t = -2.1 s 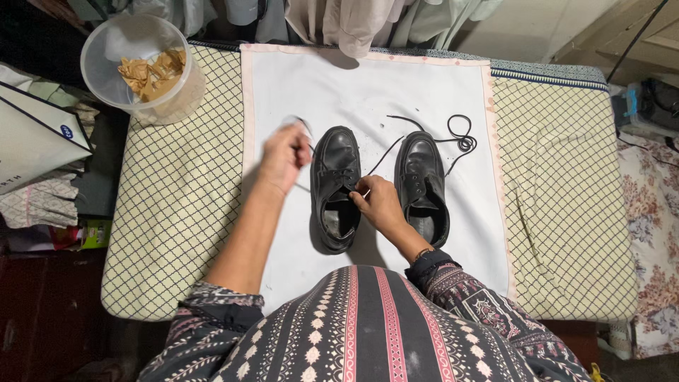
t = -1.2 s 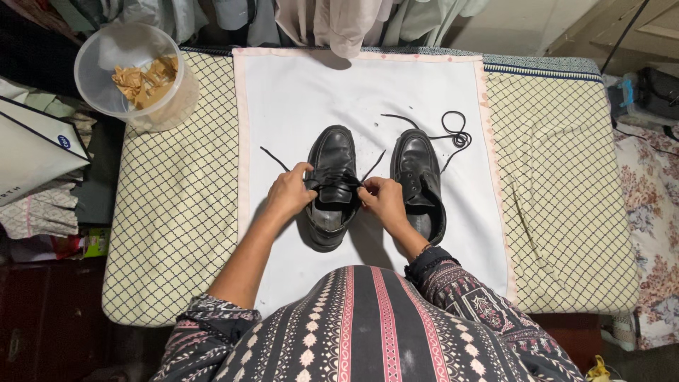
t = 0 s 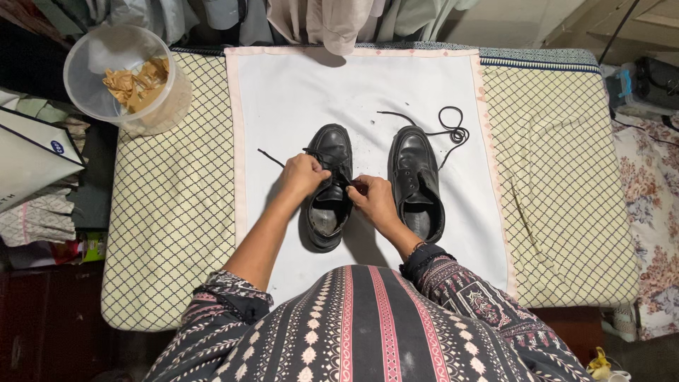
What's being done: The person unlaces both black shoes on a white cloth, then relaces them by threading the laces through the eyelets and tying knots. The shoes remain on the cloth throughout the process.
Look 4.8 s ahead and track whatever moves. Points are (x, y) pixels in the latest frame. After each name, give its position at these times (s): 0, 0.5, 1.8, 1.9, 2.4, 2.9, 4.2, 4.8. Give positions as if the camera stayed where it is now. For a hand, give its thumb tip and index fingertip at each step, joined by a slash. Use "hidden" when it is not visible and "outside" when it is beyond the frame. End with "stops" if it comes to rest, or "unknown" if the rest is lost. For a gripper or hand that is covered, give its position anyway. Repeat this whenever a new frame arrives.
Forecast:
black shoelace: (330, 172) (331, 169) (330, 159) (321, 145) (320, 132) (319, 128) (343, 123) (357, 128)
left hand: (327, 175)/(316, 176) (321, 127)/(304, 108) (317, 131)/(321, 135) (311, 111)/(315, 116) (315, 160)/(301, 155) (329, 177)/(321, 166) (319, 189)/(319, 167) (406, 201)/(400, 184)
right hand: (349, 189)/(352, 189) (350, 187)/(352, 190) (349, 187)/(351, 190) (349, 187)/(351, 190) (350, 187)/(352, 189) (349, 169)/(351, 173) (369, 106)/(362, 103) (453, 171)/(450, 170)

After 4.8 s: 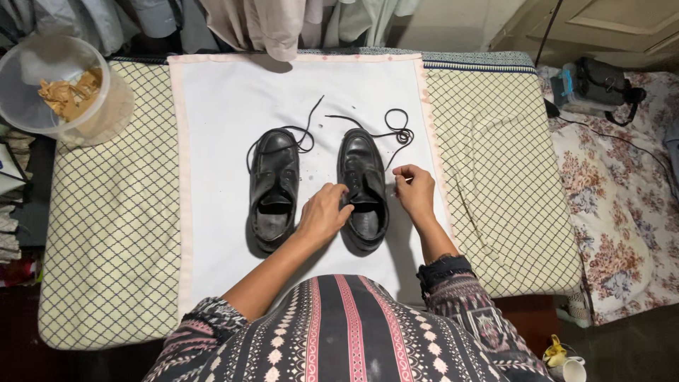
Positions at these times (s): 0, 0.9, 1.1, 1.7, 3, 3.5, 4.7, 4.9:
black leather shoe: (363, 190) (384, 191) (379, 194) (372, 191) (373, 193) (382, 193) (371, 192) (371, 193)
black shoelace: (397, 134) (421, 138) (416, 139) (409, 134) (410, 140) (411, 144) (397, 143) (396, 143)
left hand: (348, 207)/(342, 190) (379, 200)/(375, 174) (377, 193)/(373, 174) (370, 182)/(369, 173) (377, 192)/(369, 194) (372, 184)/(362, 184) (344, 193)/(342, 188) (342, 188)/(343, 189)
right hand: (397, 175)/(395, 174) (402, 167)/(398, 163) (392, 176)/(391, 170) (381, 174)/(380, 171) (381, 195)/(381, 183) (381, 185)/(376, 180) (357, 188)/(359, 188) (358, 188)/(359, 187)

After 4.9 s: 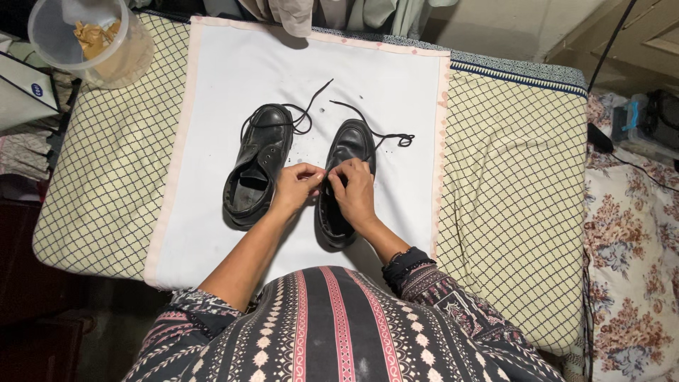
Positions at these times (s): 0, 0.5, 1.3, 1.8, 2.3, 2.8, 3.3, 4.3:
black shoelace: (382, 136) (373, 154) (363, 167) (366, 163) (361, 147) (383, 134) (365, 132) (336, 147)
left hand: (322, 174)/(324, 175) (285, 129)/(290, 135) (321, 179)/(320, 169) (344, 179)/(343, 164) (358, 153)/(355, 148) (354, 140)/(345, 126) (366, 135)/(363, 133) (325, 153)/(322, 154)
right hand: (331, 176)/(334, 175) (378, 169)/(374, 167) (383, 155)/(386, 158) (374, 170)/(376, 162) (367, 148)/(363, 140) (407, 95)/(401, 84) (373, 115)/(370, 109) (353, 158)/(354, 154)

